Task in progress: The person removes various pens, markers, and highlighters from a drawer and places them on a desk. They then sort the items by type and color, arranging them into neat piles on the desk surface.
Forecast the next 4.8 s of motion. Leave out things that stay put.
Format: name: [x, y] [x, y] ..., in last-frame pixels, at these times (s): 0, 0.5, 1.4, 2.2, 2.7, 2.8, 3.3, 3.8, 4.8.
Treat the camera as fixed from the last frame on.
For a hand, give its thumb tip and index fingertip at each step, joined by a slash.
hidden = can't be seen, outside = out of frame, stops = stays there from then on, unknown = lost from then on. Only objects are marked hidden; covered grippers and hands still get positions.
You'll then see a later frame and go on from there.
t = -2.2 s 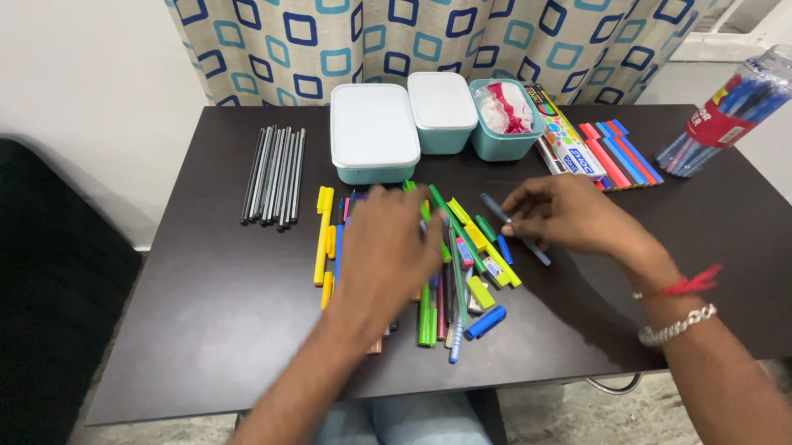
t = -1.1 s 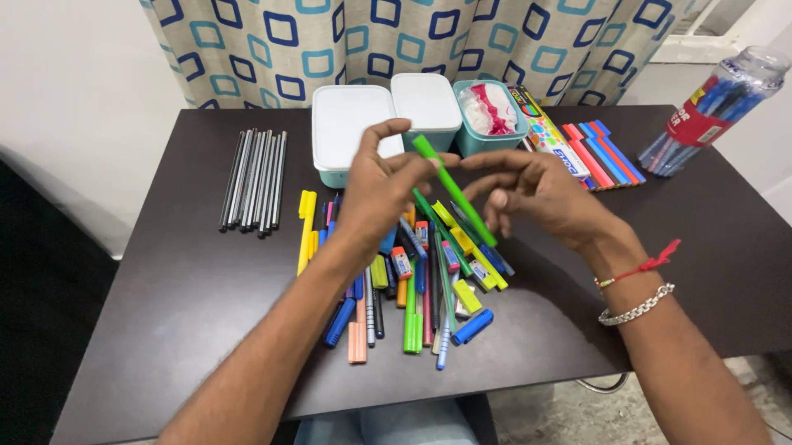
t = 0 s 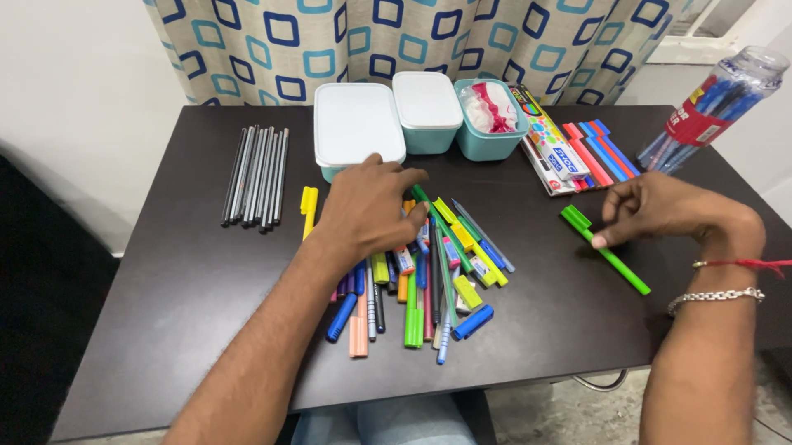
dark green marker: [443, 227] [450, 238] [528, 199] [606, 243] stops
lime yellow marker: [471, 242] [471, 242] [471, 242] [474, 246] [480, 220] [481, 211] [548, 163] [639, 218] [617, 249]
grey-blue ballpoint pen: [484, 235] [484, 235] [484, 235] [484, 235] [499, 211] [491, 198] [513, 182] stops
small blue pen cap: [493, 255] [493, 255] [493, 255] [493, 255] [501, 218] [501, 216] [504, 209] stops
left hand: [416, 211]/[419, 178] [412, 197]/[429, 195] [447, 188]/[459, 160] [427, 222]/[443, 206] [434, 203]/[433, 201] [436, 192]/[434, 191] [457, 168]/[448, 160] [412, 205]/[413, 202] [392, 210]/[403, 195]
right hand: [592, 246]/[614, 231] [523, 214]/[530, 198] [524, 200]/[507, 159] [589, 203]/[598, 203] [503, 211]/[506, 199] [495, 206]/[498, 190] [549, 176]/[553, 157] [640, 213]/[638, 210] [570, 206]/[580, 191]

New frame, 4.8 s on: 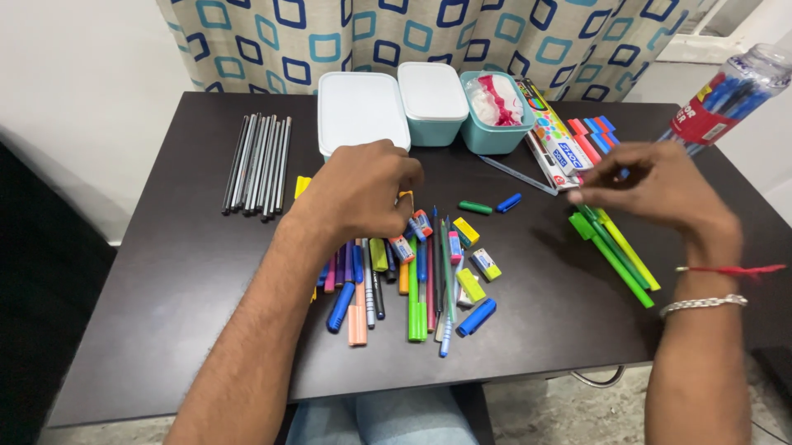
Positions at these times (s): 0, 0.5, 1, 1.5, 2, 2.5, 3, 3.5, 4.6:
yellow marker: [302, 188] [302, 188] [304, 227] [305, 191] [480, 188] [494, 217] [639, 175] [649, 232] [630, 229]
light purple marker: hidden [351, 236] [351, 236] [351, 236] [351, 236] [351, 236] [351, 236] [346, 238] [451, 195]
grey-blue ballpoint pen: [517, 176] [503, 177] [500, 202] stops
small blue pen cap: [509, 201] [503, 200] [489, 215] stops
left hand: [398, 201]/[409, 185] [352, 175]/[358, 168] [304, 201]/[289, 212] [327, 166]/[288, 164] [483, 172]/[476, 192] [504, 208]/[502, 212] [372, 175]/[351, 169] [368, 195]/[333, 172] [421, 145]/[417, 153]
right hand: [577, 201]/[588, 187] [513, 192]/[509, 179] [497, 189]/[491, 178] [504, 176]/[502, 162] [531, 160]/[513, 138] [497, 186]/[484, 170] [623, 142]/[626, 136] [614, 213]/[638, 216] [459, 221]/[467, 179]

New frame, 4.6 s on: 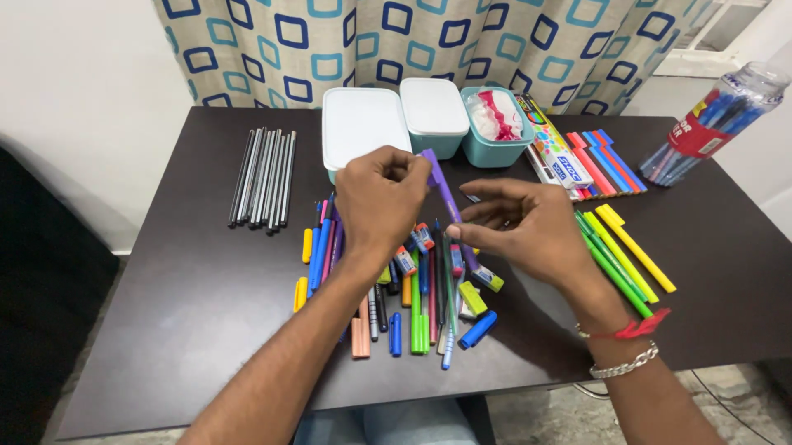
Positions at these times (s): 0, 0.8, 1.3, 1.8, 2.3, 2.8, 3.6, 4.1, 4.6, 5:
light purple marker: [450, 210] [578, 233] [589, 252] [581, 255] [582, 257] [569, 262] stops
dark purple marker: [337, 247] [337, 247] [337, 247] [337, 247] [348, 262] [412, 217] [560, 261] [569, 264] stops
blue ballpoint pen: [321, 250] [321, 250] [321, 250] [321, 250] [321, 250] [321, 250] [321, 250] [321, 250] [337, 260] [341, 261]
left hand: [421, 160]/[417, 168] [347, 195]/[346, 187] [348, 214]/[322, 208] [347, 217]/[325, 212] [358, 207]/[340, 209] [395, 167]/[390, 185] [337, 188]/[316, 200] [328, 228]/[304, 223] [353, 224]/[329, 221] [338, 220]/[302, 213]
right hand: [458, 234]/[465, 193] [597, 250]/[611, 251] [594, 265]/[613, 262] [589, 261]/[602, 261] [595, 262]/[605, 258] [531, 259]/[549, 235] [585, 278]/[599, 277] [582, 285]/[596, 276] stops

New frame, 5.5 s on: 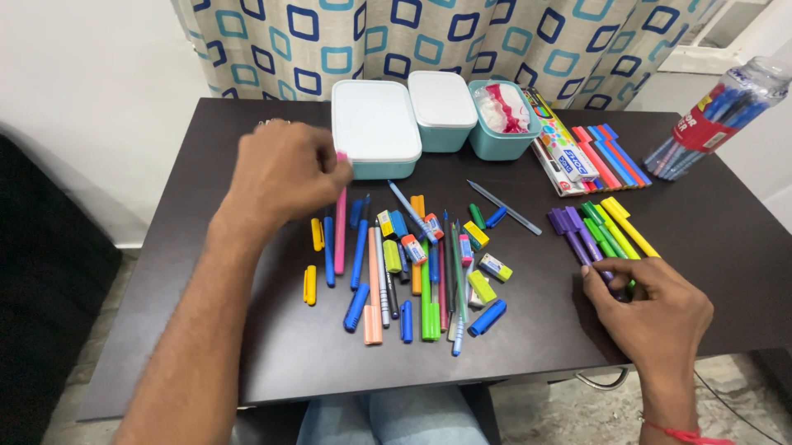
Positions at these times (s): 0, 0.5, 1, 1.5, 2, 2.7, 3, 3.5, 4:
pink marker: [340, 213] [392, 196] [459, 228] [573, 261] [575, 251] [579, 258] stops
translucent green pen: [458, 271] [458, 271] [458, 271] [458, 271] [458, 271] [458, 271] [461, 268] [462, 241] [464, 245]
left hand: [340, 163]/[325, 172] [380, 131]/[371, 156] [444, 177]/[435, 194] [414, 187]/[393, 191] [400, 193]/[388, 190] [433, 257]/[446, 245] [442, 269]/[450, 251] [434, 263]/[433, 246] [426, 222]/[429, 210]
right hand: [592, 270]/[603, 260] [559, 261]/[572, 250] [470, 274]/[483, 254] [594, 280]/[607, 274] [582, 277]/[602, 275] [476, 311]/[487, 280] [485, 279]/[486, 261] [472, 287]/[473, 273] [444, 326]/[468, 317]

